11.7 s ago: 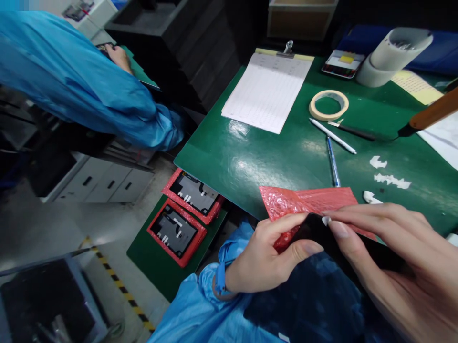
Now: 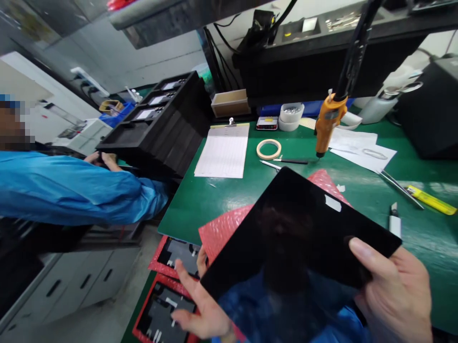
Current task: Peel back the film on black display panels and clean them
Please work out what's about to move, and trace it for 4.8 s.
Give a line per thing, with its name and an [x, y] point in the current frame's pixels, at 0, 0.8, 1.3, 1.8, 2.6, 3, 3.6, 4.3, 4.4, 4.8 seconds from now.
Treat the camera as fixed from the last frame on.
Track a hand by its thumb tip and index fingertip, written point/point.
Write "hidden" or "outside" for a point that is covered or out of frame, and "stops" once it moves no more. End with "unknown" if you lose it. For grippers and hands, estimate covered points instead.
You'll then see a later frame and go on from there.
black display panel: [297, 262] [310, 293] [302, 289] [288, 288] [281, 261] [283, 267] [297, 277] [275, 248] [275, 250] [272, 246]
red bubble wrap bag: [240, 227] [281, 249] [268, 256] [259, 269] [269, 258] [277, 256] [284, 266] [274, 255] stops
blue ballpoint pen: [288, 190] [288, 190] [288, 190] [288, 190] [294, 196] [307, 211] [332, 221] [291, 204] [311, 213] [305, 193]
small white tape tab: hidden hidden hidden hidden [332, 308] hidden hidden [317, 308] stops
left hand: [175, 294]/[185, 255] [189, 278]/[224, 250] [131, 336]/[196, 282] [224, 264]/[248, 251] [257, 249]/[240, 217] [258, 251]/[244, 219] unknown
right hand: [339, 257]/[332, 232] [335, 251]/[329, 262] [319, 250]/[321, 265] [298, 235]/[298, 246] [275, 181]/[274, 178] [274, 195]/[288, 193] [281, 202]/[292, 194] [275, 195]/[281, 197] [274, 191]/[278, 198] [257, 190]/[272, 196]

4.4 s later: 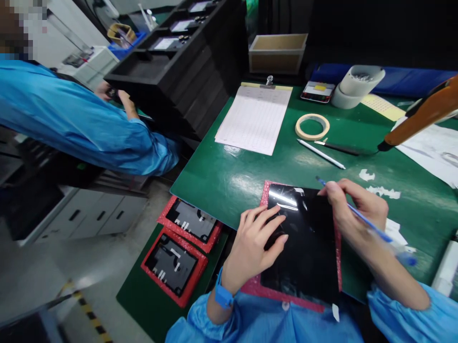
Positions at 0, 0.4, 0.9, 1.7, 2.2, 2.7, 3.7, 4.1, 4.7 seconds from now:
blue ballpoint pen: [365, 220] [361, 193] [355, 192] [358, 191] stops
left hand: [278, 229]/[284, 217] [273, 213]/[281, 209] stops
right hand: [319, 182]/[319, 191] [295, 175]/[308, 187] [300, 183]/[314, 194] [302, 184]/[315, 193] stops

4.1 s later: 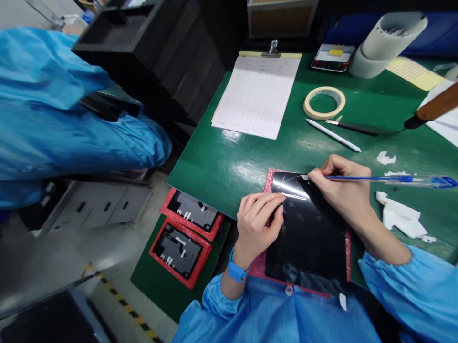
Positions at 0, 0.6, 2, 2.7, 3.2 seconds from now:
blue ballpoint pen: [381, 179] [383, 179] [348, 184] stops
small white tape tab: [343, 301] [343, 301] [343, 301] [412, 250] [421, 223]
right hand: [312, 171]/[327, 182] [313, 171]/[328, 182] [353, 275]/[350, 276] [425, 259]/[425, 266] [419, 215]/[414, 225]

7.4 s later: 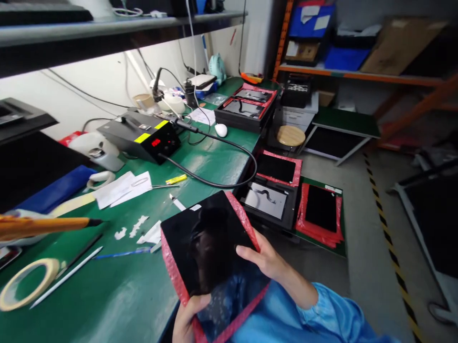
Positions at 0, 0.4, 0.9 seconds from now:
black display panel: [215, 262] [279, 226] [334, 211]
red bubble wrap bag: [215, 267] [278, 232] [333, 214]
left hand: [214, 290]/[207, 270] [272, 243]/[268, 225] [272, 248]/[273, 241]
right hand: [236, 248]/[225, 226] [291, 221]/[287, 216] [342, 204]/[342, 206]

